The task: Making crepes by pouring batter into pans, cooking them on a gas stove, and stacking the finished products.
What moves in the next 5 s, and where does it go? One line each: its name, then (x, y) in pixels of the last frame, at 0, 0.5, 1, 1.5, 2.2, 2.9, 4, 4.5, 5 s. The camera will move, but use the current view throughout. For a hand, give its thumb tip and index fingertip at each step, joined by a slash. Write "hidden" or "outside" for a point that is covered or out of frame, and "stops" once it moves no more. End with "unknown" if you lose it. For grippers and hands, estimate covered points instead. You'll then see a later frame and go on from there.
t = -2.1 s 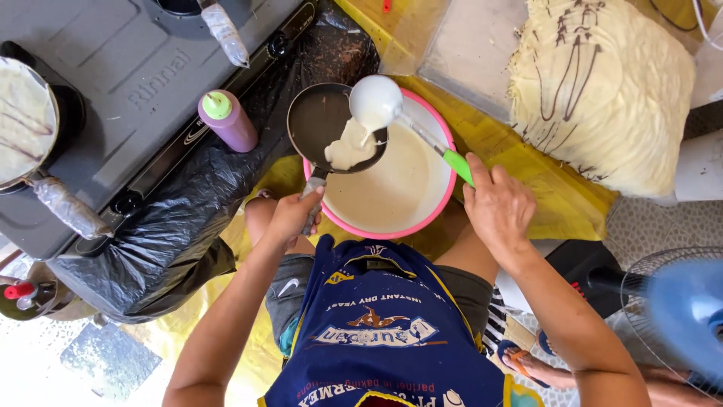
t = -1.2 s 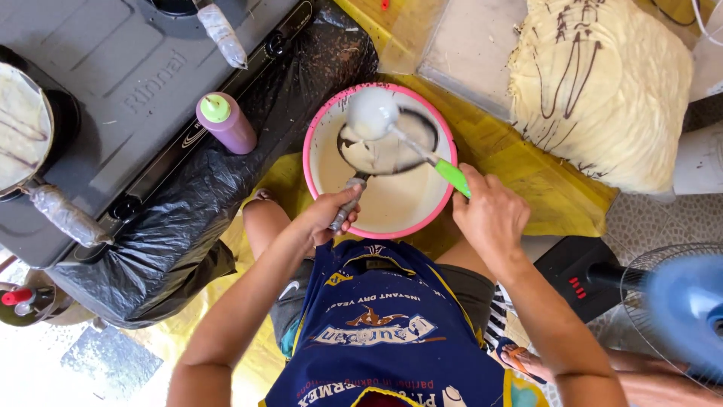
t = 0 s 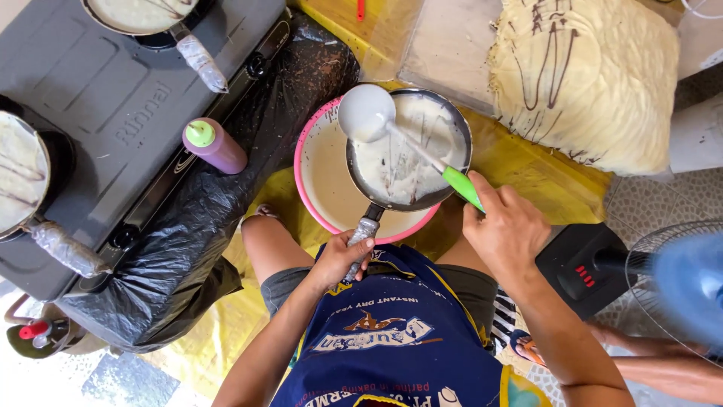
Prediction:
small black frying pan with wrapped handle: (409, 150) (387, 155) (372, 160) (371, 165) (391, 163) (7, 175) (8, 189) stops
small black frying pan with wrapped handle: (17, 173) (17, 173) (17, 173) (17, 173) outside (235, 76) (566, 68) (538, 30) (316, 40)
ladle with green handle: (418, 149) (440, 145) (411, 217) (411, 228) (417, 233) (423, 239) stops
left hand: (374, 239)/(371, 248) (356, 233)/(351, 242) (328, 223)/(305, 234) (328, 225)/(310, 231) (342, 241)/(345, 237) (62, 234)/(90, 242) (91, 322)/(145, 302) (335, 241)/(326, 251) (372, 211)/(347, 179)
right hand: (481, 203)/(474, 180) (486, 200)/(493, 178) (432, 236)/(434, 227) (418, 242)/(425, 226) (58, 246)/(97, 242) (356, 168)/(330, 172) (595, 163)/(603, 130) (592, 95)/(607, 50) (387, 158)/(377, 181)

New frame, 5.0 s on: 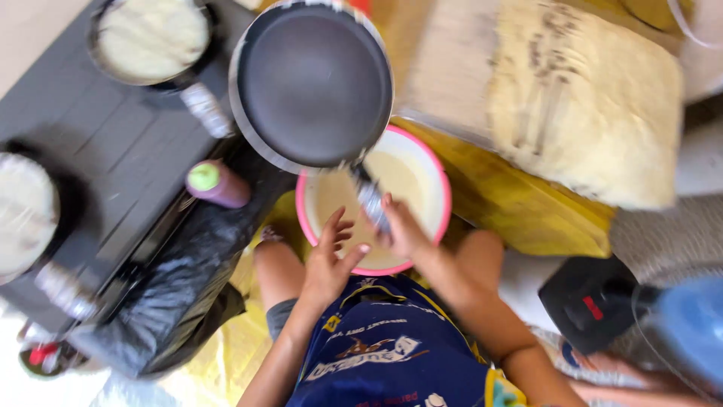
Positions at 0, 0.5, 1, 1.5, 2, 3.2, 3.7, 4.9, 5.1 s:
small black frying pan with wrapped handle: (311, 85) (69, 254) (250, 232) (350, 224) (303, 220) (228, 212) (334, 205) (325, 185) (320, 171)
ladle with green handle: (421, 265) (421, 265) (421, 265) (421, 265) (421, 265) hidden (423, 225) (390, 174) (383, 190)
purple squeeze bottle with green cap: (218, 184) (218, 184) (351, 240) (415, 236) (394, 248) (217, 176) stops
left hand: (366, 247)/(342, 213) (211, 329)/(210, 340) (286, 316)/(284, 337) (351, 300)/(346, 311) (319, 304)/(318, 316) (278, 318)/(272, 324) (320, 279)/(306, 296) (314, 259)/(326, 274) (333, 258)/(345, 268)
right hand: (382, 192)/(372, 213) (230, 215)/(250, 155) (317, 265)/(329, 214) (390, 260)/(407, 227) (351, 259)/(370, 221) (358, 231)/(361, 212) (452, 233)/(453, 236) (448, 221)/(439, 199) (445, 236)/(435, 214)

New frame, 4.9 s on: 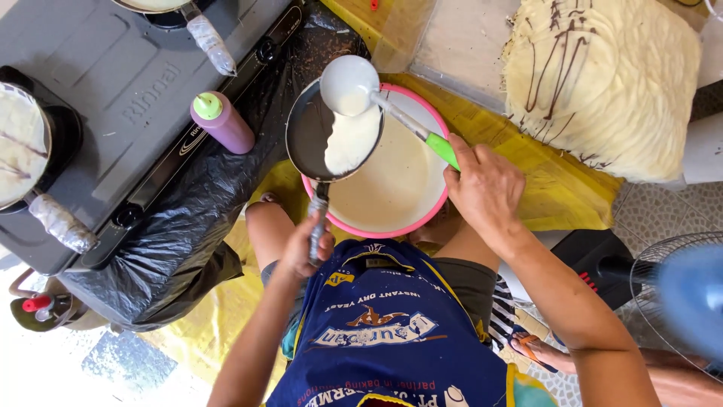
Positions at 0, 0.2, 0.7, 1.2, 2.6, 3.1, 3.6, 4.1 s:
small black frying pan with wrapped handle: (333, 128) (328, 114) (378, 160) (383, 152) (359, 148) (327, 127) outside outside
small black frying pan with wrapped handle: (152, 3) (152, 3) (152, 3) (152, 3) (152, 3) outside outside (534, 89)
ladle with green handle: (401, 115) (394, 130) (407, 149) (432, 143) (422, 218) stops
left hand: (317, 210)/(328, 226) (336, 211)/(347, 223) (348, 199)/(345, 221) (351, 226)/(348, 242) (329, 219)/(307, 224) (328, 193)/(326, 215) (216, 13)/(239, 36) (235, 47)/(272, 64)
right hand: (458, 166)/(451, 141) (455, 180)/(446, 154) (442, 192)/(447, 170) (467, 194)/(474, 171) (428, 190)/(435, 194) (189, 12)/(194, 34) (435, 61)/(408, 58) (527, 201)/(507, 193)

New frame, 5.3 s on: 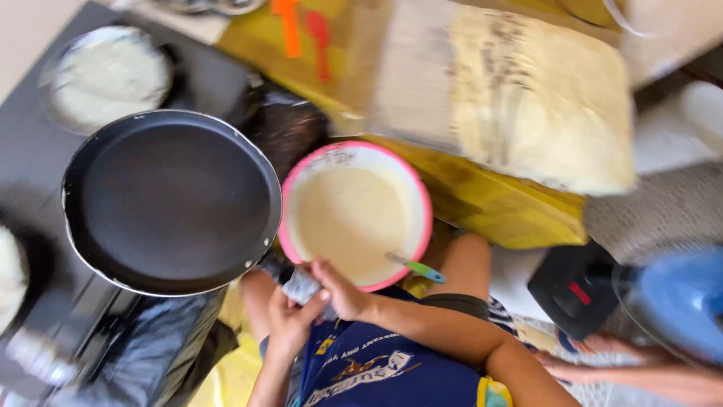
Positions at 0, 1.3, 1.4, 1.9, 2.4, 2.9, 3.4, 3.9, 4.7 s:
small black frying pan with wrapped handle: (172, 201) (343, 239) (339, 239) (121, 293) (206, 260) (307, 221) (334, 212) (308, 207) (360, 220)
ladle with green handle: (416, 267) (416, 267) (416, 267) (416, 267) (413, 247) (411, 228) (389, 230) (378, 195) (392, 210)
purple squeeze bottle with green cap: hidden (402, 259) (416, 267) (234, 205) (195, 204) stops
left hand: (326, 293)/(317, 289) (346, 312)/(345, 327) (343, 314)/(342, 329) (234, 370)/(233, 375) (272, 352)/(271, 355) (306, 298)/(291, 313) (311, 271)/(312, 288) (297, 278)/(311, 293) (344, 268)/(343, 289)
right hand: (315, 261)/(300, 281) (378, 281)/(394, 244) (384, 280)/(396, 240) (229, 229)/(236, 181) (365, 250)/(360, 235) (446, 246)/(444, 235) (446, 257)/(437, 237) (441, 230)/(428, 210) (436, 249)/(434, 227)

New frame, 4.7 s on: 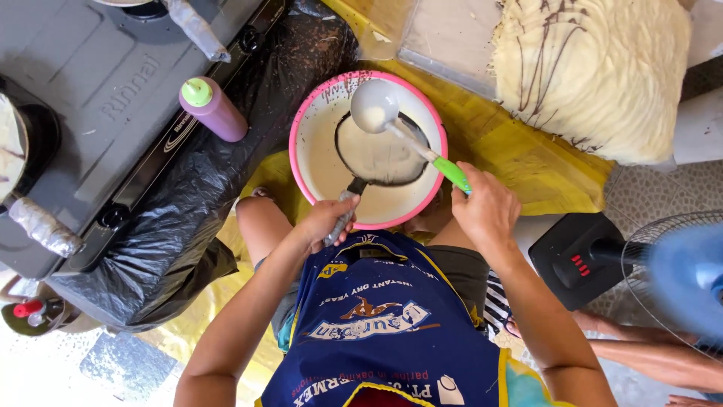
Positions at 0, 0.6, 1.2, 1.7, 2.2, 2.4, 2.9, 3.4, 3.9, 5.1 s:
small black frying pan with wrapped handle: (9, 149) (9, 149) (9, 149) (9, 149) (9, 149) (9, 149) outside (371, 94) (572, 59) (180, 112)
small black frying pan with wrapped handle: (382, 148) (385, 141) (378, 149) (364, 147) (365, 145) (352, 151) (239, 48) outside (2, 159) (2, 159)
ladle with green handle: (416, 142) (447, 140) (410, 206) (407, 213) (412, 215) (414, 216) stops
left hand: (357, 197)/(353, 219) (350, 212)/(347, 227) (306, 219)/(304, 221) (308, 212)/(309, 214) (309, 208)/(306, 212) (288, 200)/(287, 203) (230, 186)/(239, 194) (40, 198)/(75, 204) (189, 253)/(242, 256) (309, 243)/(297, 221)
right hand: (455, 189)/(456, 167) (482, 189)/(490, 167) (436, 223)/(436, 215) (417, 226)/(430, 214) (202, 231)/(193, 214) (77, 226)/(106, 217) (61, 140)/(52, 153) (425, 193)/(402, 190) (538, 185)/(553, 165) (291, 197)/(265, 207)

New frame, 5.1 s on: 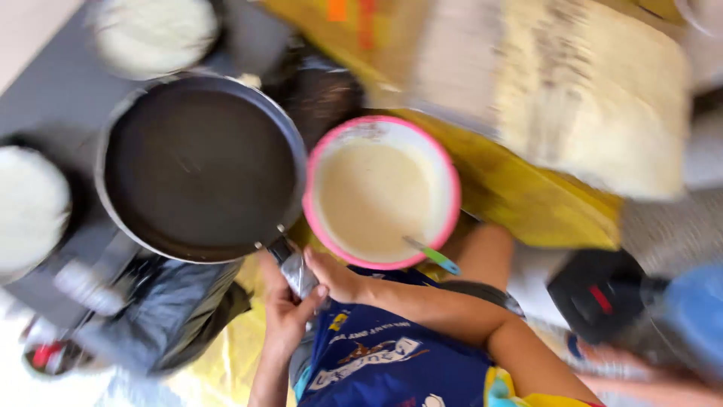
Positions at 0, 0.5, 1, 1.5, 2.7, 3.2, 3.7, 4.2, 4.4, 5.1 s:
small black frying pan with wrapped handle: (201, 167) (133, 266) (353, 216) (354, 213) (337, 209) (354, 187) (345, 175) (344, 156) (348, 144) (404, 198)
ladle with green handle: (433, 256) (433, 256) (433, 256) (433, 256) (428, 236) (455, 220) (421, 190) (405, 183) (415, 204) (436, 190)
purple squeeze bottle with green cap: hidden (231, 165) (376, 197) (428, 242) (229, 171) stops
left hand: (324, 292)/(312, 270) (225, 346)/(222, 346) (343, 295)/(345, 300) (346, 297)/(346, 303) (335, 293)/(323, 314) (333, 253)/(309, 269) (334, 242)/(331, 259) (356, 253)/(358, 261) (359, 237)/(364, 248) (379, 267)/(371, 277)
right hand: (308, 254)/(282, 260) (221, 186)/(238, 141) (386, 227)/(387, 190) (401, 250)/(416, 216) (449, 244)/(451, 240) (508, 244)/(503, 227) (488, 232)/(475, 207) (483, 226)/(467, 202) (489, 246)/(474, 221) (478, 236)/(478, 213)

